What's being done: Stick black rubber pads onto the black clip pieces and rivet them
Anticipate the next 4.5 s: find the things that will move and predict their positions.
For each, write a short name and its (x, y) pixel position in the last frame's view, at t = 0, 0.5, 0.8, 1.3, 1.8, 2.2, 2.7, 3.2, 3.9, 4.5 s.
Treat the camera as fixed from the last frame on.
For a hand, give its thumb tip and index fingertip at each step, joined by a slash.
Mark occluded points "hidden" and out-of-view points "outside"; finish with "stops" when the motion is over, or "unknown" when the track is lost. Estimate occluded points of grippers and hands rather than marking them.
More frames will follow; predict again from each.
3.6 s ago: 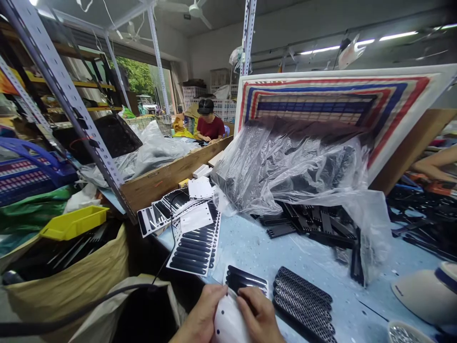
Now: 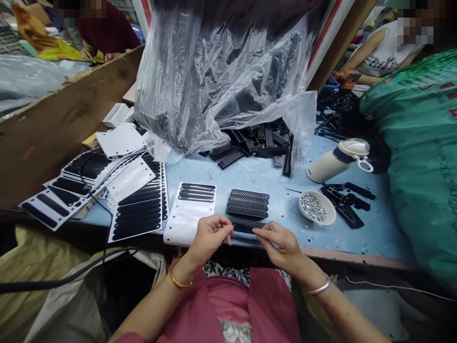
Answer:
left hand: (233, 225)/(232, 229) (226, 224)/(229, 218) (226, 224)/(230, 217) (228, 224)/(230, 219) (227, 224)/(230, 219) (227, 225)/(235, 221) stops
right hand: (262, 235)/(252, 232) (260, 229)/(248, 224) (258, 229)/(245, 224) (257, 227)/(244, 223) (256, 228)/(243, 224) (254, 226)/(245, 221) (265, 224)/(259, 223) (266, 226)/(261, 228) stops

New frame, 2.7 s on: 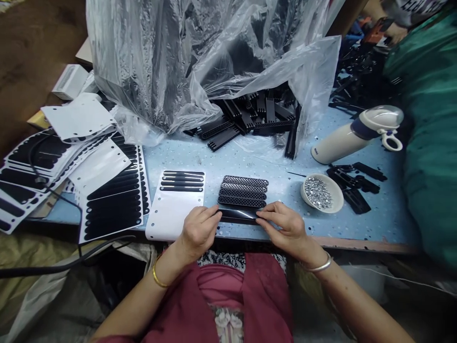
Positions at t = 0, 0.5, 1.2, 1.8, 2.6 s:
right hand: (262, 217)/(255, 216) (263, 220)/(256, 222) (264, 221)/(257, 222) (266, 222)/(257, 223) (278, 225)/(269, 216)

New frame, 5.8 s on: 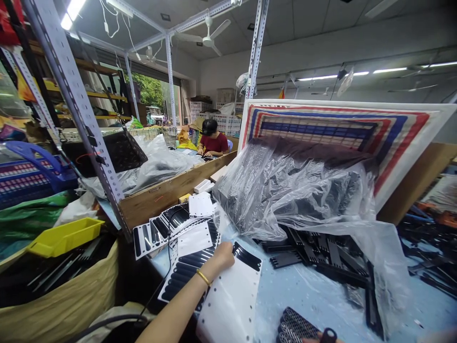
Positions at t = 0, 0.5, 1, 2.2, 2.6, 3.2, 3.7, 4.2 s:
black rubber pad strip: hidden (284, 331) outside outside outside outside outside outside
left hand: (245, 248)/(241, 248) (286, 312)/(276, 331) (288, 332)/(283, 333) (283, 338)/(286, 333) (271, 337)/(288, 325) outside/(290, 329) outside/(292, 335) outside/(293, 340)

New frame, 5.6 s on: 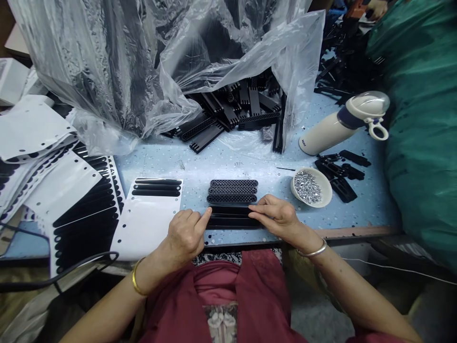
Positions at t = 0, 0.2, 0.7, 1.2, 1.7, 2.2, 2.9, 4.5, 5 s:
white backing sheet with black pads: (148, 218) (148, 218) (148, 218) (148, 218) (148, 218) (148, 218) (156, 257) (151, 309) (123, 223)
black rubber pad strip: (156, 192) (156, 192) (156, 192) (156, 192) (156, 192) (156, 192) (147, 226) (157, 269) (201, 243)
left hand: (198, 224)/(215, 209) (198, 224)/(216, 209) (198, 225)/(215, 212) (200, 224)/(219, 209) (200, 225)/(219, 210) (202, 225)/(220, 214) (139, 277)/(140, 265) (136, 266)/(150, 270) (73, 146)/(99, 163)
right hand: (253, 213)/(246, 209) (258, 207)/(251, 208) (254, 214)/(254, 207) (249, 206)/(254, 214) (258, 201)/(251, 208) (251, 198)/(255, 211) (155, 240)/(145, 232) (158, 272)/(137, 274) unknown

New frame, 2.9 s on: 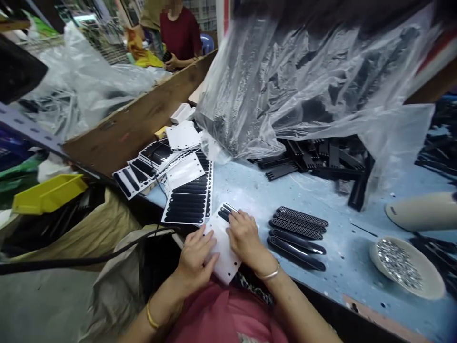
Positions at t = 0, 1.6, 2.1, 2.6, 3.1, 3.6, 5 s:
white backing sheet with black pads: (222, 244) (230, 275) (215, 206) (212, 199) (227, 213) (206, 206) (209, 197)
black rubber pad strip: (225, 216) (238, 248) (272, 249) (307, 250) (343, 250) (350, 251) (332, 274)
left hand: (213, 250)/(217, 241) (233, 236)/(232, 247) (218, 151)/(219, 163) (228, 160)/(228, 161) (288, 229)/(274, 228) (254, 176)/(247, 175) (296, 245)/(287, 254)
right hand: (231, 229)/(225, 220) (239, 250)/(232, 242) unknown

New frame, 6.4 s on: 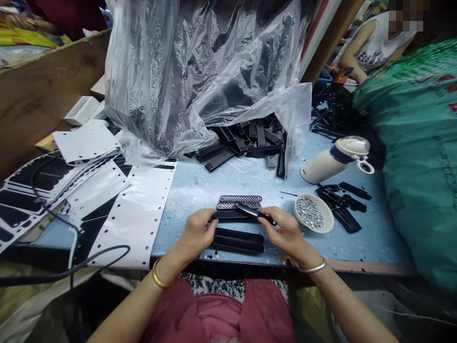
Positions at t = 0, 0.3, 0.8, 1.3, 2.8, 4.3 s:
black rubber pad strip: (253, 212) (243, 219) (233, 218) stops
right hand: (263, 217)/(259, 214) (264, 225)/(260, 221) (251, 222)/(245, 219) (247, 221)/(242, 218) stops

